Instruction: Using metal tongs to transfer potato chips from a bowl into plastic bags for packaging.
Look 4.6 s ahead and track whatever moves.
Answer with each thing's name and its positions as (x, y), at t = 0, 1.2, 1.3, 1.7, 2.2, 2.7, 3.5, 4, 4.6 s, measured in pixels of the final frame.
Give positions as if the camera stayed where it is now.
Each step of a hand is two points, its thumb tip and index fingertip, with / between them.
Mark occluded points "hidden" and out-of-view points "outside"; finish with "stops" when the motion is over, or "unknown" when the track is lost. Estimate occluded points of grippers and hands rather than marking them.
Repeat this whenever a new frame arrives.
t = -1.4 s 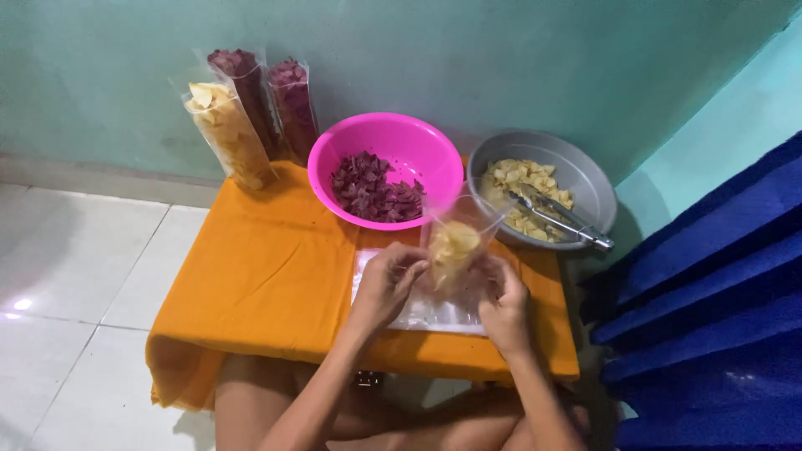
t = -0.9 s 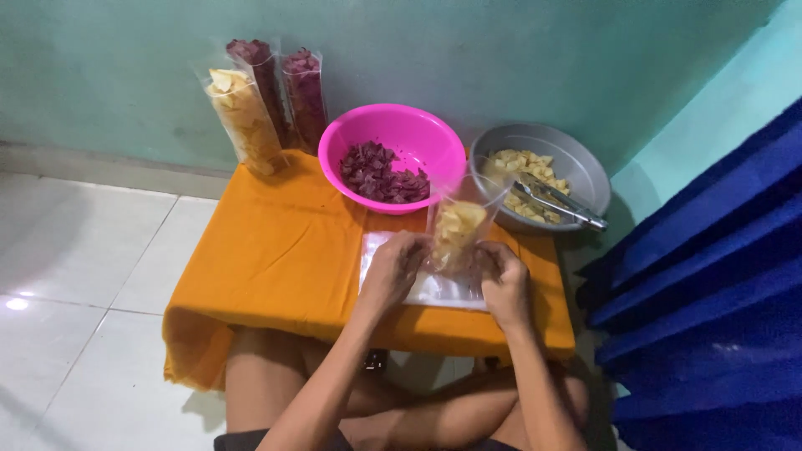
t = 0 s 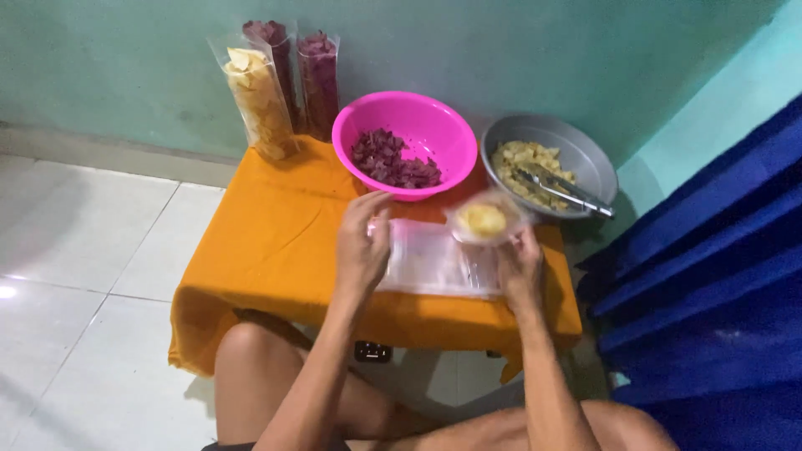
clear plastic bag of yellow chips: (484, 228) (467, 208) (470, 202) (464, 189) (479, 204) (470, 208) (470, 164) (474, 170) (451, 168)
metal tongs: (564, 190) (564, 190) (564, 190) (564, 190) (552, 155) (568, 116) (644, 110) (584, 132) (562, 163)
left hand: (383, 216)/(393, 197) (488, 228)/(448, 153) (497, 209)/(450, 149) (468, 208)/(464, 148) (498, 234)/(470, 166) (481, 233)/(453, 178) (480, 182)/(451, 143) (484, 189)/(457, 147) (459, 189)/(434, 151)
right hand: (493, 234)/(492, 223) (476, 253)/(483, 236) (480, 245)/(485, 229) (568, 226)/(601, 210) (541, 164)/(551, 145) (566, 125)/(571, 108) (662, 111)/(670, 98) (593, 120)/(596, 114) (568, 156)/(577, 154)

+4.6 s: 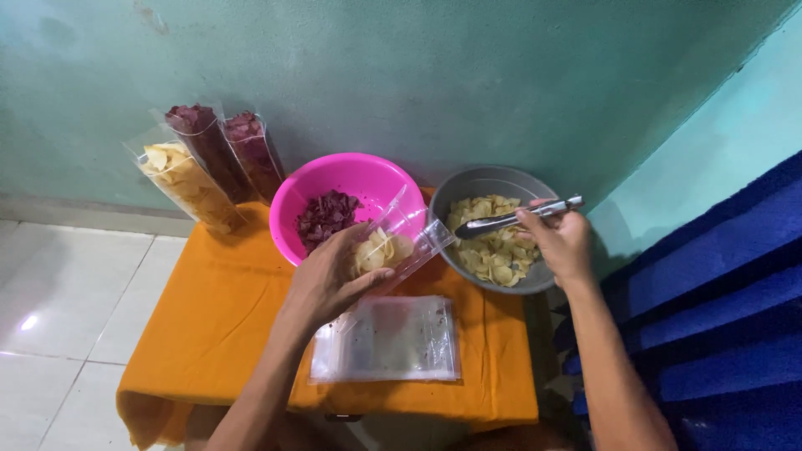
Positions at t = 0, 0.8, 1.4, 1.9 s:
clear plastic bag of yellow chips: (386, 251) (401, 258) (394, 252) (393, 251)
metal tongs: (519, 217) (535, 207) (565, 192) (538, 203)
left hand: (393, 277)/(368, 230) (409, 288)/(387, 230) (402, 283)/(381, 227) (397, 279)/(374, 231)
right hand: (522, 213)/(534, 206) (565, 194)/(565, 194) (591, 188)/(592, 183) (532, 201)/(549, 196)

